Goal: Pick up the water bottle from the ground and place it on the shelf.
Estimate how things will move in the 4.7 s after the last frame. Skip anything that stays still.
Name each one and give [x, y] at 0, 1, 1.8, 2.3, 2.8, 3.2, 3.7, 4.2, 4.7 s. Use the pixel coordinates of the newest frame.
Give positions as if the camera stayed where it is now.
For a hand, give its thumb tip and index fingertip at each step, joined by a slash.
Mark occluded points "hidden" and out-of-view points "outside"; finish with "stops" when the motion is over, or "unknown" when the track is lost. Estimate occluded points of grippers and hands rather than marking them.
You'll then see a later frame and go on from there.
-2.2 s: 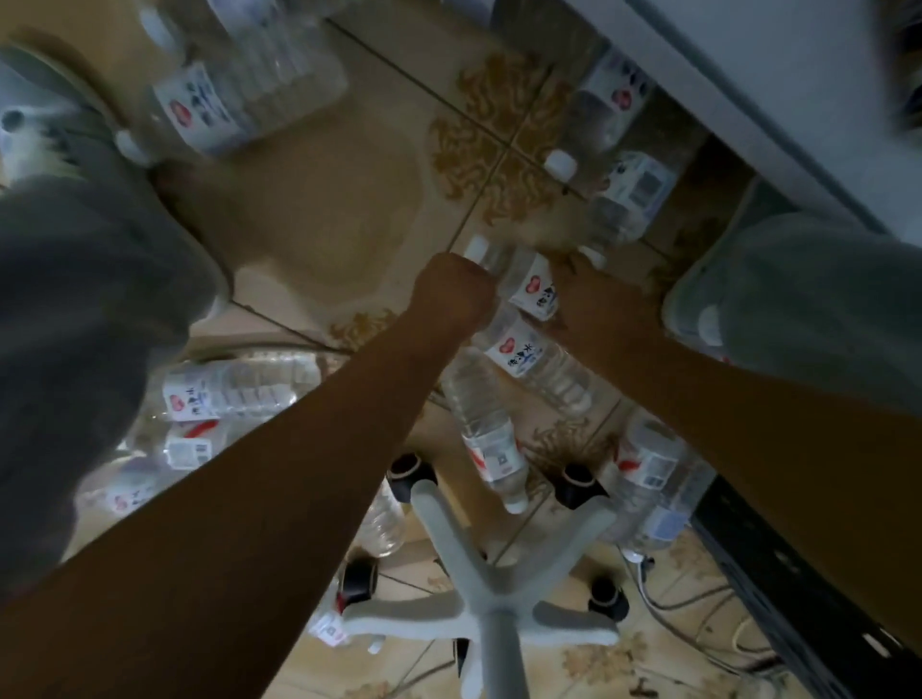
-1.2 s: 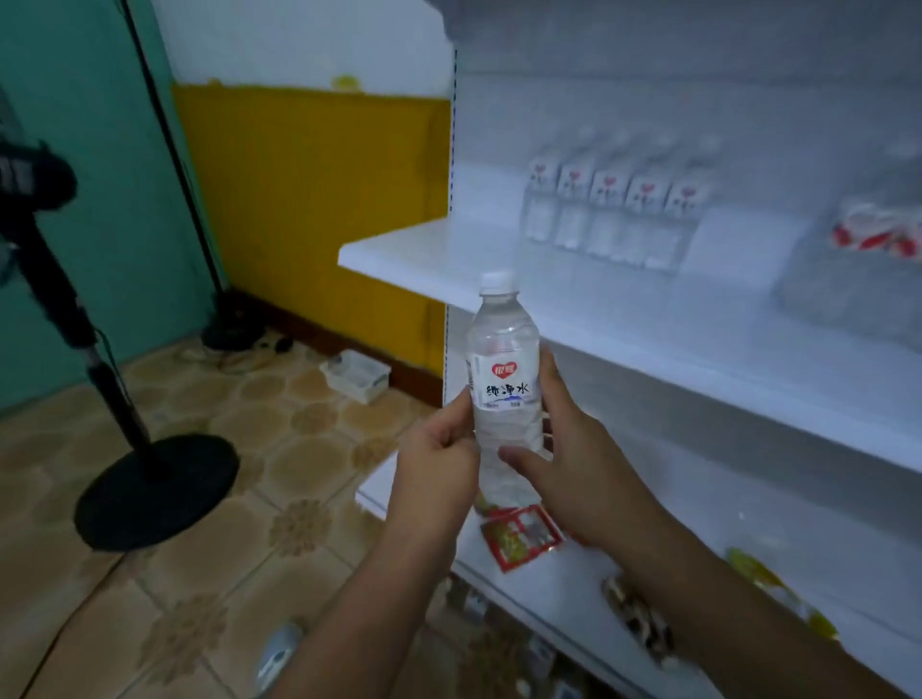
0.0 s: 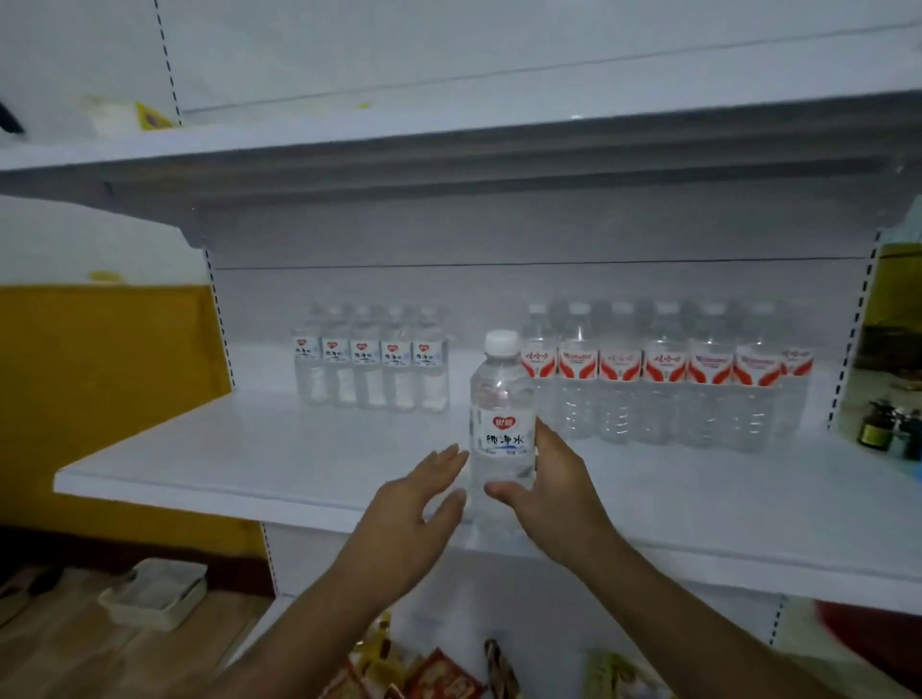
clear water bottle with white heart-logo label: [503, 437] [461, 360] stops
clear water bottle with white heart-logo label: outside outside outside outside outside outside outside [487, 496] [484, 403]
left hand: [464, 488]/[475, 440] [423, 487]/[413, 462] outside outside outside outside outside [467, 623]/[460, 510] [439, 489]/[424, 472]
right hand: [483, 488]/[500, 421] [453, 406]/[477, 403] outside outside outside outside outside [463, 577]/[477, 494] [472, 433]/[490, 395]

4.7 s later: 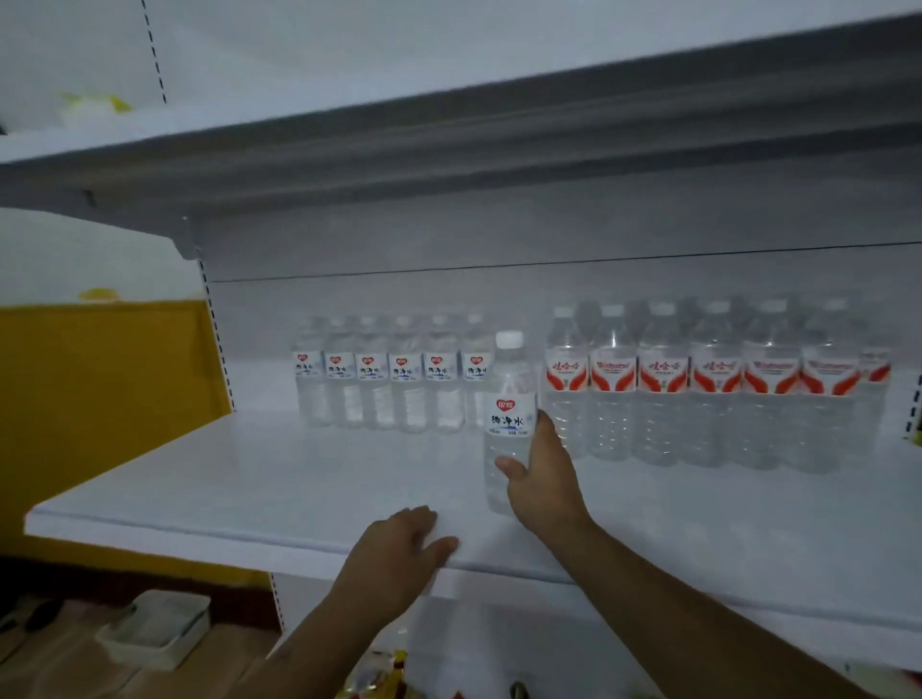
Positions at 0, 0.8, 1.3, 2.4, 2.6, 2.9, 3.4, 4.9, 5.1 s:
clear water bottle with white heart-logo label: [509, 422] [509, 373] [508, 379] hidden hidden hidden hidden [517, 380] [517, 380]
clear water bottle with white heart-logo label: outside outside outside outside outside outside outside [215, 474] [248, 431]
left hand: [461, 530]/[441, 506] [456, 535]/[445, 490] [449, 539]/[444, 499] outside outside outside outside [185, 532]/[194, 458] [217, 481]/[220, 448]
right hand: [497, 459]/[516, 413] [514, 404]/[532, 381] [497, 431]/[520, 416] outside outside outside outside [192, 515]/[223, 448] [234, 454]/[257, 413]

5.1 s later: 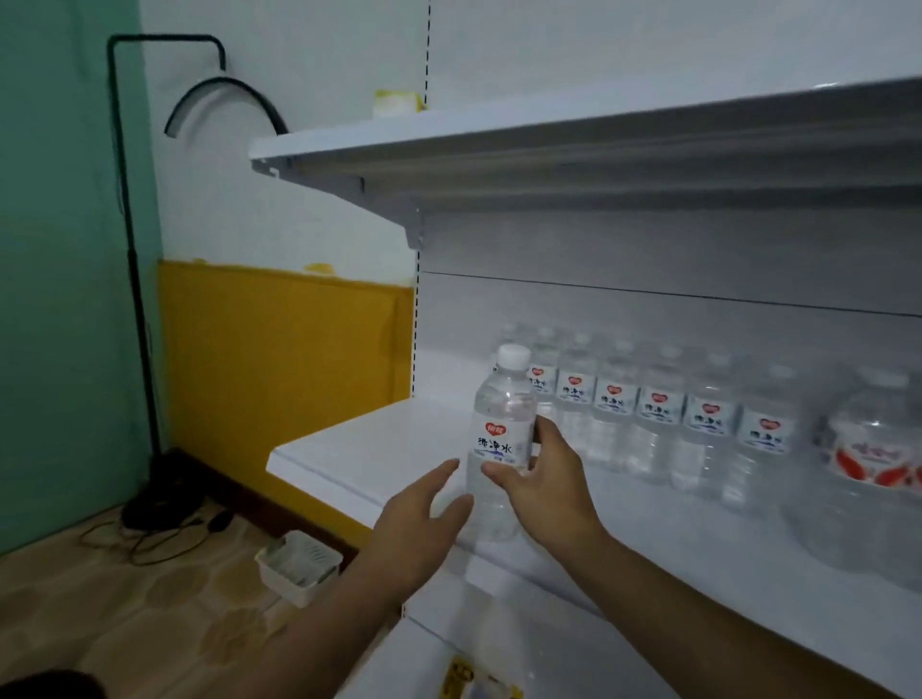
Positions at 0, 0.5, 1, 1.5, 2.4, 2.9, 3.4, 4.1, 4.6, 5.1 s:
clear water bottle with white heart-logo label: [501, 441] [490, 390] stops
clear water bottle with white heart-logo label: outside outside outside outside outside outside outside hidden outside [565, 485]
left hand: [472, 487]/[467, 450] [470, 494]/[447, 469] [455, 505]/[449, 496] outside outside outside outside unknown
right hand: [480, 460]/[505, 422] [475, 405]/[506, 382] [478, 452]/[505, 438] outside unknown

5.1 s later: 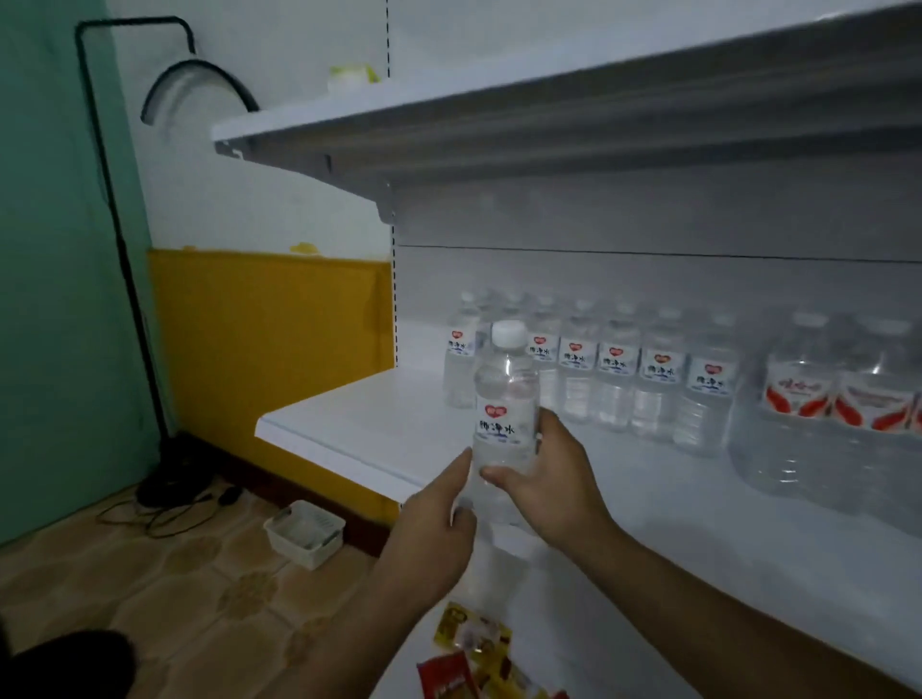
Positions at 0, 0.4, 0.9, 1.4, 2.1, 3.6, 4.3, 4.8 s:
clear water bottle with white heart-logo label: [506, 425] [494, 365] stops
clear water bottle with white heart-logo label: outside outside outside outside outside hidden hidden [817, 501]
left hand: [488, 407]/[530, 365] [468, 467]/[465, 443] [464, 474]/[461, 476] outside outside unknown
right hand: [478, 471]/[505, 423] [473, 391]/[502, 368] [470, 399]/[503, 402] outside outside unknown

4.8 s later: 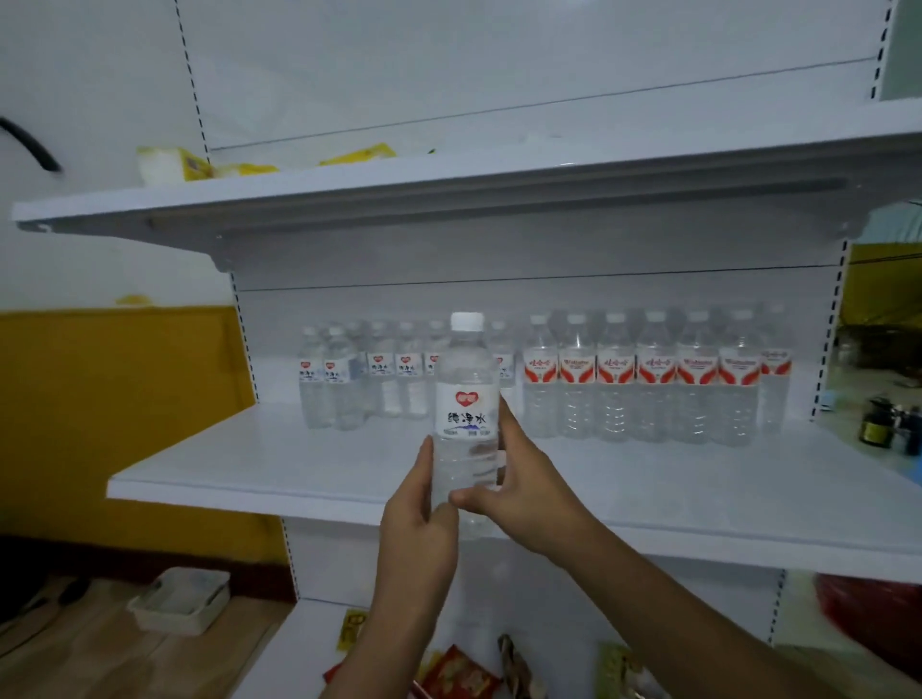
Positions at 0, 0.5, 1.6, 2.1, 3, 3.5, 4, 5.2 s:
clear water bottle with white heart-logo label: [467, 424] [388, 413] [372, 379] stops
clear water bottle with white heart-logo label: outside outside outside outside outside outside [373, 496] [403, 377]
right hand: [446, 493]/[480, 389] [378, 455]/[394, 409] [331, 604]/[338, 555] outside outside outside/[192, 690] [379, 559]/[397, 441] [395, 408]/[418, 394]

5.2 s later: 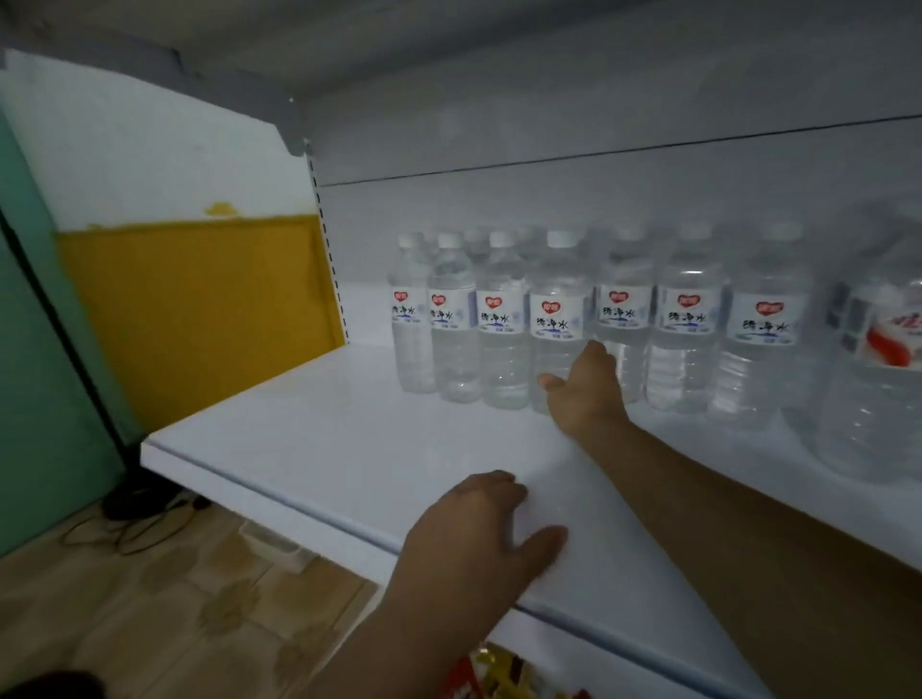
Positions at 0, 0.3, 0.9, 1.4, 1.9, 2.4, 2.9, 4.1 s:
clear water bottle with red-and-white Wahaha label: outside outside outside outside outside hidden hidden [625, 325]
left hand: [572, 515]/[536, 481] [443, 646]/[436, 585] outside outside outside unknown
right hand: [540, 376]/[578, 355] [540, 460]/[566, 433] outside outside outside unknown

